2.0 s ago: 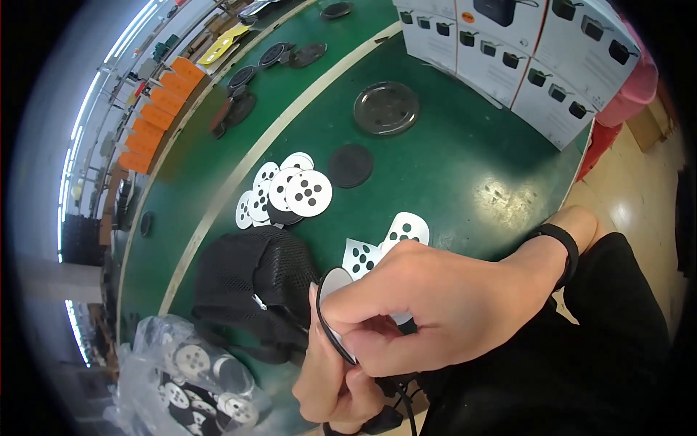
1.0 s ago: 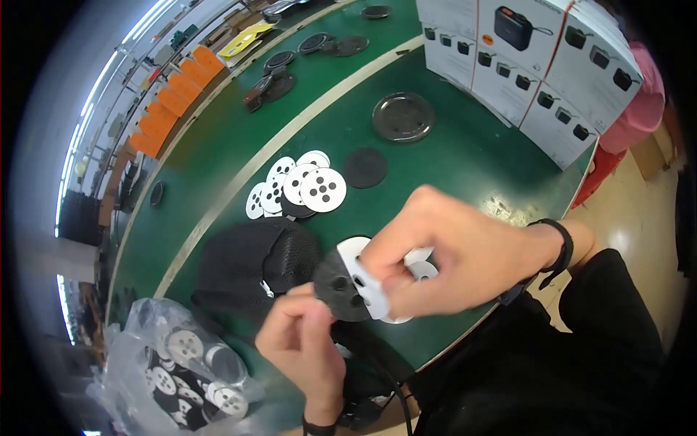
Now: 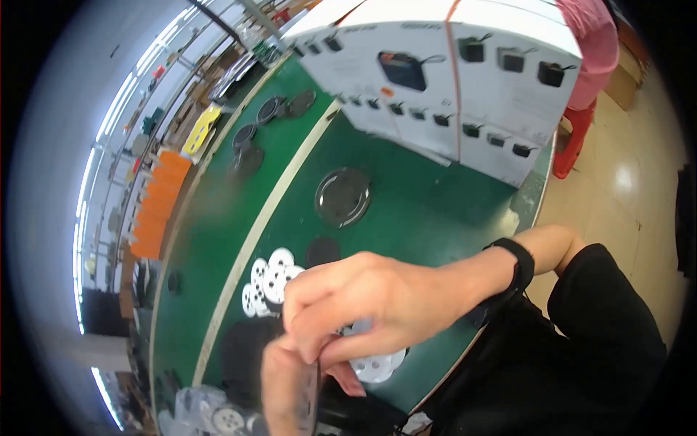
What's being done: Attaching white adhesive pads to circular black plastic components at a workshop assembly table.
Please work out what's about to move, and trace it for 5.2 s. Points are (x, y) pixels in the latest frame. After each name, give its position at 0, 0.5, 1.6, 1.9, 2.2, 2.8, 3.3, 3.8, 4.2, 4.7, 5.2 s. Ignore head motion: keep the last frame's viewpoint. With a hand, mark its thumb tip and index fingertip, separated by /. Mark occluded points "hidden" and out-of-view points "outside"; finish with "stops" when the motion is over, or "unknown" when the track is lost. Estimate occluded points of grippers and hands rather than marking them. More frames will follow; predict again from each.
black round rubber pad: (309, 395) hidden (339, 425) (329, 403) (372, 407) (345, 402) hidden hidden hidden (329, 430) (329, 394)
smoky translucent round plastic cover: (343, 197) (328, 199) (286, 359) (292, 363) (338, 385) (325, 378) (365, 412) (360, 411) (371, 409) (354, 398) (328, 366)
left hand: (284, 339)/(335, 329) (337, 218)/(306, 173) (295, 377)/(263, 349) (295, 378)/(273, 343) (314, 382)/(313, 345) (300, 428)/(279, 392) outside/(298, 432) outside/(303, 398) outside/(335, 386) (321, 417)/(343, 384) (323, 406)/(291, 381)
right hand: (323, 356)/(325, 356) (291, 290)/(285, 277) (357, 421)/(352, 403) (341, 395)/(345, 377) (386, 397)/(379, 378) (368, 379)/(364, 392) (374, 414)/(342, 419) (357, 421)/(331, 435) outside/(373, 407) (352, 409)/(355, 409) (341, 388)/(347, 376)

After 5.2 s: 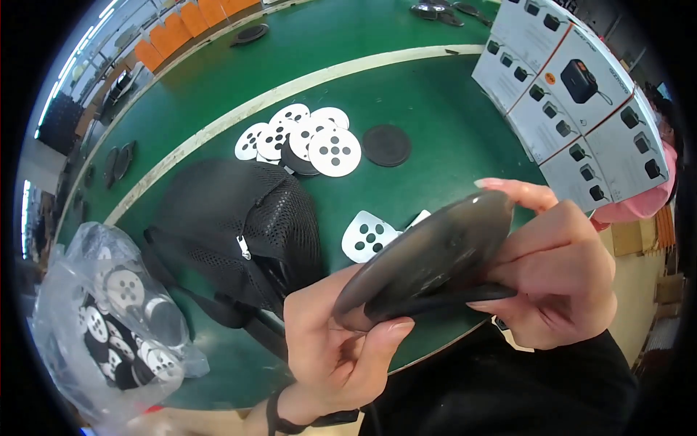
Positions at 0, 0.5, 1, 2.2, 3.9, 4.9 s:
black round rubber pad: (438, 302) (457, 335) (447, 326) (532, 246) (406, 119) outside
smoky translucent round plastic cover: (425, 256) (451, 295) (433, 285) (530, 232) (408, 136) outside
black round rubber pad: (386, 145) (386, 145) (386, 145) (386, 145) hidden (321, 198)
left hand: (402, 324)/(354, 257) (419, 362)/(417, 285) (394, 345)/(341, 279) (366, 319)/(324, 277) (385, 274)/(308, 191) (348, 262)/(299, 187)
right hand: (463, 296)/(491, 276) (491, 301)/(505, 296) (476, 322)/(523, 298) (470, 273)/(500, 257) (413, 113)/(436, 129) (362, 220)/(384, 193)

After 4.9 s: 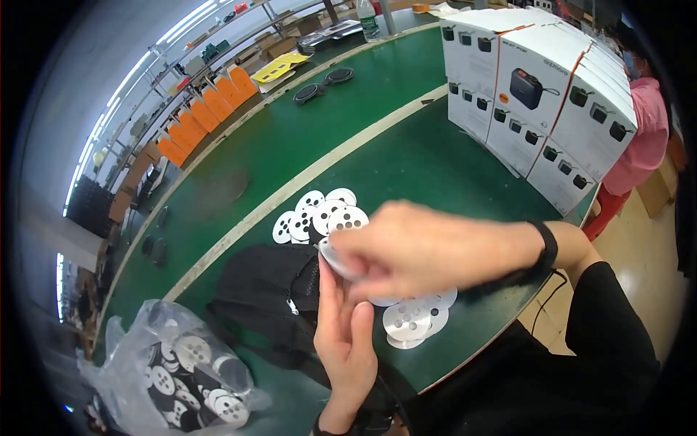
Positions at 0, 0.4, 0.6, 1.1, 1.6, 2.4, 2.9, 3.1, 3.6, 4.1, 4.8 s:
black round rubber pad: (335, 263) (335, 288) (340, 290) (339, 299) (343, 297) (347, 295) (348, 295) (348, 294) (348, 295) (347, 294) (341, 294)
white backing paper with holes: (339, 258) (339, 281) (342, 284) (341, 289) (346, 287) (351, 286) (351, 285) (352, 282) (353, 281) (352, 282) (345, 282)
left hand: (360, 301)/(320, 258) (331, 328)/(296, 280) (339, 329)/(304, 281) (349, 335)/(325, 298) (350, 329)/(321, 289) (352, 331)/(318, 293) (355, 327)/(319, 291) (351, 328)/(318, 293) (356, 332)/(330, 293) stops
right hand: (361, 272)/(371, 252) (347, 314)/(355, 307) (348, 313)/(358, 311) (352, 328)/(362, 322) (358, 326)/(358, 314) (357, 333)/(367, 316) (362, 323)/(371, 312) (363, 324)/(369, 311) (363, 328)/(372, 315) (365, 325)/(378, 323) (366, 329)/(373, 323)

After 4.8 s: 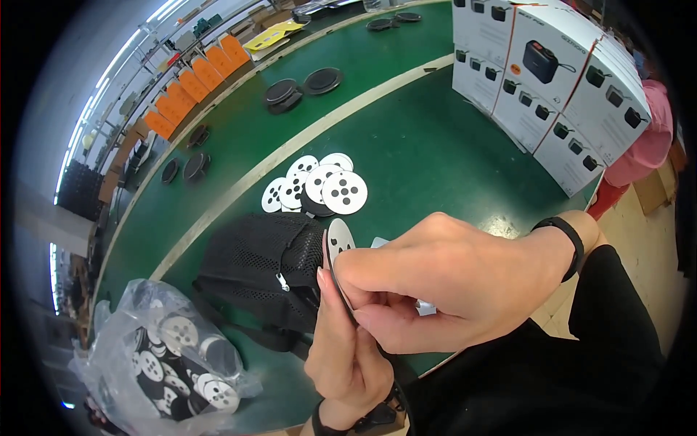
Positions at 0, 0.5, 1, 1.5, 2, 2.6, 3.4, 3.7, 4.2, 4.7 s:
black round rubber pad: (340, 272) (368, 267) (318, 257) (400, 287) (414, 306) (335, 13) (320, 12) (205, 103) (270, 296) (424, 291)
white backing paper with holes: (342, 257) (370, 249) (435, 227) (440, 242) (443, 253) stops
smoky translucent round plastic cover: (282, 94) (282, 94) (282, 94) (282, 94) (282, 94) (282, 94) (261, 28) (295, 175) (399, 303) (354, 239)
left hand: (355, 312)/(322, 270) (360, 307)/(349, 274) (298, 282)/(314, 272) (348, 311)/(352, 294) (360, 312)/(340, 268) unknown
right hand: (371, 316)/(381, 309) (400, 299)/(425, 291) (494, 260)/(500, 254) (410, 254)/(420, 279) (416, 268)/(426, 267) (346, 16)/(349, 16) (331, 46)/(329, 17) (274, 146)/(232, 107) (353, 319)/(268, 289) (471, 253)/(479, 230)

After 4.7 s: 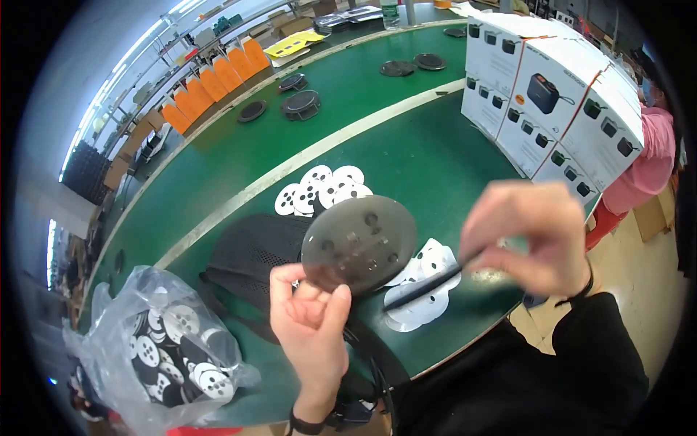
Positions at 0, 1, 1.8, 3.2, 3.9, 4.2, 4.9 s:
black round rubber pad: (427, 286) hidden hidden (392, 323) (390, 299) (382, 292) (371, 296)
smoky translucent round plastic cover: (359, 245) (428, 354) (422, 377) (394, 329) (392, 291) (382, 291) (337, 312)
left hand: (347, 289)/(314, 264) (283, 348)/(311, 320) (300, 384)/(306, 359) (352, 332)/(327, 294) (360, 322)/(325, 285) (351, 324)/(317, 284) (333, 322)/(295, 286)
right hand: (468, 257)/(476, 238) (459, 303)/(468, 291) (457, 323)/(480, 285) (434, 307)/(441, 307) (428, 298)/(449, 288) (418, 290)/(441, 283) (409, 281)/(441, 285)

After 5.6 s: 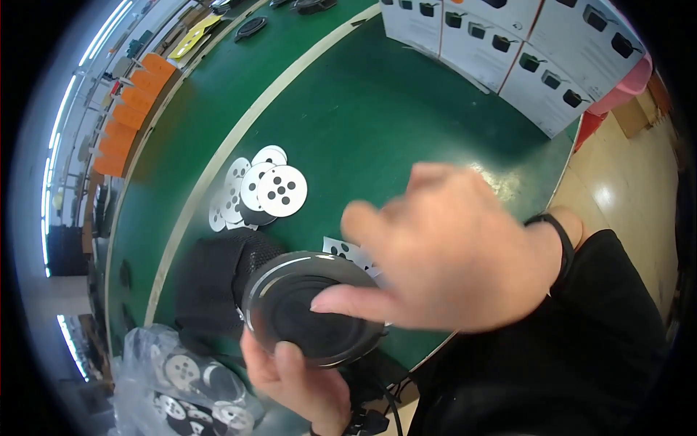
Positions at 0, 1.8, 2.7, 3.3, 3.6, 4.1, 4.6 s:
left hand: (284, 345)/(262, 302) (264, 404)/(254, 381) unknown
right hand: (342, 286)/(391, 259) (533, 134)/(527, 128) (535, 221)/(538, 214) (490, 249)/(484, 253) (490, 236)/(486, 241) (528, 178)/(524, 183) (588, 190)/(573, 181)

